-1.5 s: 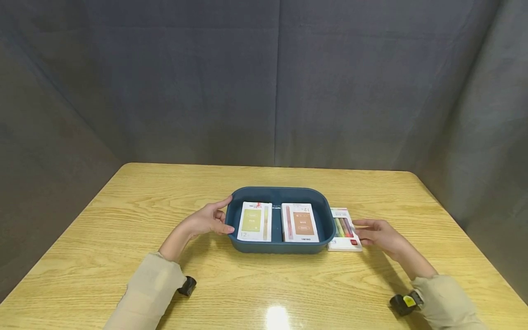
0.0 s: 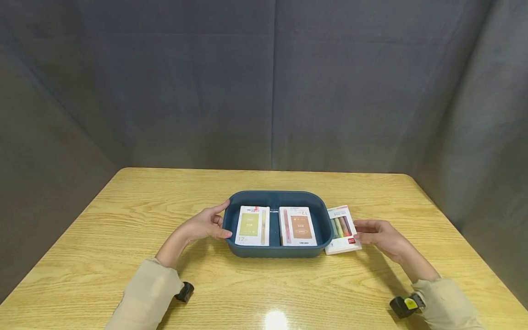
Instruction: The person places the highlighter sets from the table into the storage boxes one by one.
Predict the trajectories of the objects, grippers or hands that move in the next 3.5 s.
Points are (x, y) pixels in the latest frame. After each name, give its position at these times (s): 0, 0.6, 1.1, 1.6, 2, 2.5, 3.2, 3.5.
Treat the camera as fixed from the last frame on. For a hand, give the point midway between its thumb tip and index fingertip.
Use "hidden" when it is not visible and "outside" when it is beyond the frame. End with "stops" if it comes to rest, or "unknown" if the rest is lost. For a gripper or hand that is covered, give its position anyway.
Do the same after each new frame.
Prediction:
white box of multicolored highlighters: (341, 229) (339, 228) (340, 227) (346, 218) (350, 214) (350, 205) (331, 209) (324, 209)
right hand: (349, 226) (346, 225) (347, 224) (356, 219) (361, 215) (362, 208) (342, 209) (337, 210)

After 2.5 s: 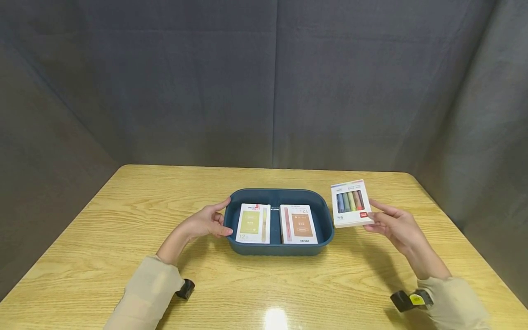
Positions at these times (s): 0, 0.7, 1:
white box of multicolored highlighters: (351, 204) (332, 207) (325, 208)
right hand: (363, 206) (343, 207) (338, 209)

